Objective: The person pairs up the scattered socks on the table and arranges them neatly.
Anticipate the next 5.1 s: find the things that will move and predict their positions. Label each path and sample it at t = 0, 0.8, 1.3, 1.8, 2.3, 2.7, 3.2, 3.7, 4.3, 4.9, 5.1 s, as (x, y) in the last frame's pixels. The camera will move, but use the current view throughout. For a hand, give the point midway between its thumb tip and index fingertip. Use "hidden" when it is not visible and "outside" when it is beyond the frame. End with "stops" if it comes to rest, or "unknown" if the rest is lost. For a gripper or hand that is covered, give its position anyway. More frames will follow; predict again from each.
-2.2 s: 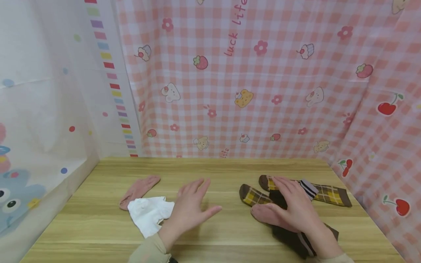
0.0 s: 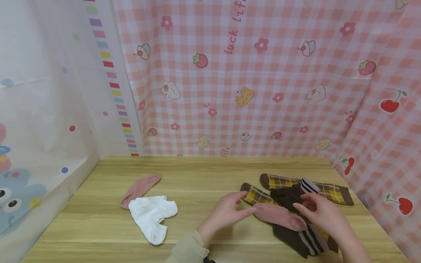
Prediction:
pink ankle sock: (279, 216) (279, 216) (278, 215) (277, 215) (276, 215) (276, 215) (277, 215) (274, 210) (268, 202) (259, 196) (254, 195)
left hand: (248, 196) (251, 197) (254, 198) (255, 202) (255, 203) (257, 204) (257, 207) (253, 200) (247, 194) (239, 188) (236, 187)
right hand: (292, 198) (291, 207) (290, 209) (288, 212) (289, 215) (290, 213) (289, 211) (286, 205) (280, 198) (271, 192) (268, 190)

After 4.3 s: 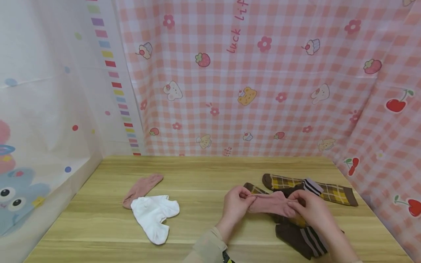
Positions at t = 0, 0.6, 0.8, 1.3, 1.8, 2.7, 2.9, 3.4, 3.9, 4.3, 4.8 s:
pink ankle sock: (272, 204) (262, 198) (257, 196) (249, 193) (239, 188) (227, 179) (224, 178) (220, 178) stops
left hand: (250, 194) (241, 188) (238, 187) (230, 183) (223, 180) (211, 172) (208, 172) (204, 172) stops
right hand: (283, 199) (274, 192) (270, 190) (262, 186) (255, 182) (242, 173) (239, 172) (233, 172) (231, 173) stops

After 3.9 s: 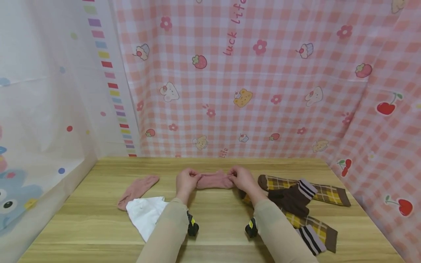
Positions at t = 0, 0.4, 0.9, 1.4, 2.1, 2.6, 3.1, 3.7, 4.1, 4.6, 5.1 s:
left hand: (199, 173) (199, 174) (198, 174) (197, 175) (196, 175) (196, 176) (196, 175) (199, 172) (199, 170) (198, 168) (191, 167)
right hand: (227, 174) (227, 175) (225, 175) (226, 176) (227, 174) (228, 173) (231, 173) (230, 171) (226, 169) (220, 169) (211, 169)

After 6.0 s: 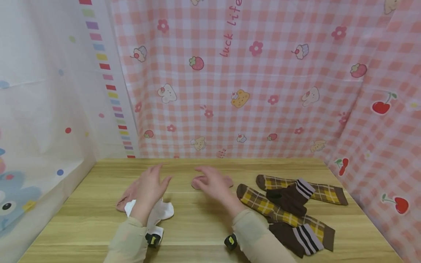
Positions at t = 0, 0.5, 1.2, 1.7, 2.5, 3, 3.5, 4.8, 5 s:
pink ankle sock: (132, 191) (132, 191) (132, 191) (139, 190) (152, 190) (158, 191) stops
left hand: (168, 169) (157, 169) (147, 176) (153, 185) (169, 188) (171, 186) (158, 177) (140, 183) (140, 183)
right hand: (194, 173) (188, 175) (180, 178) (177, 179) (175, 180) (174, 181) (174, 180) (178, 182) (178, 184)

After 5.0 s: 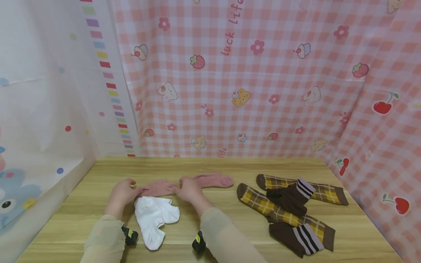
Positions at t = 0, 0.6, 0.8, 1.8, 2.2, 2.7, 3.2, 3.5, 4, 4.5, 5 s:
pink ankle sock: (157, 189) (156, 189) (156, 189) (160, 182) (161, 179) (166, 177) (172, 173) (176, 172) (186, 169) (195, 168) (204, 169)
left hand: (141, 182) (142, 186) (144, 186) (146, 177) (146, 175) (150, 171) (155, 168) (160, 167) (169, 165) (178, 163) (187, 164)
right hand: (178, 183) (176, 185) (176, 184) (182, 180) (184, 176) (188, 174) (195, 170) (199, 168) (208, 166) (216, 165) (223, 165)

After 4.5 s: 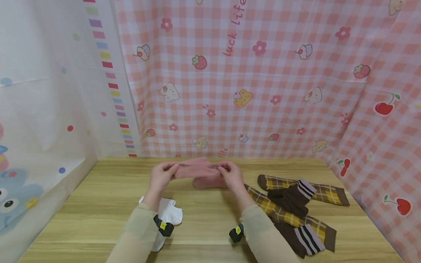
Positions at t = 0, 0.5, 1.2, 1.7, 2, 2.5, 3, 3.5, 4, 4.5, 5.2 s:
pink ankle sock: (196, 168) (205, 169) (211, 174) stops
left hand: (179, 163) (188, 164) (195, 169) (196, 172) (196, 172) (196, 174) (197, 175) (198, 174) (197, 173) stops
right hand: (217, 165) (224, 166) (231, 171) (230, 173) (230, 174) (229, 176) (230, 177) (230, 175) stops

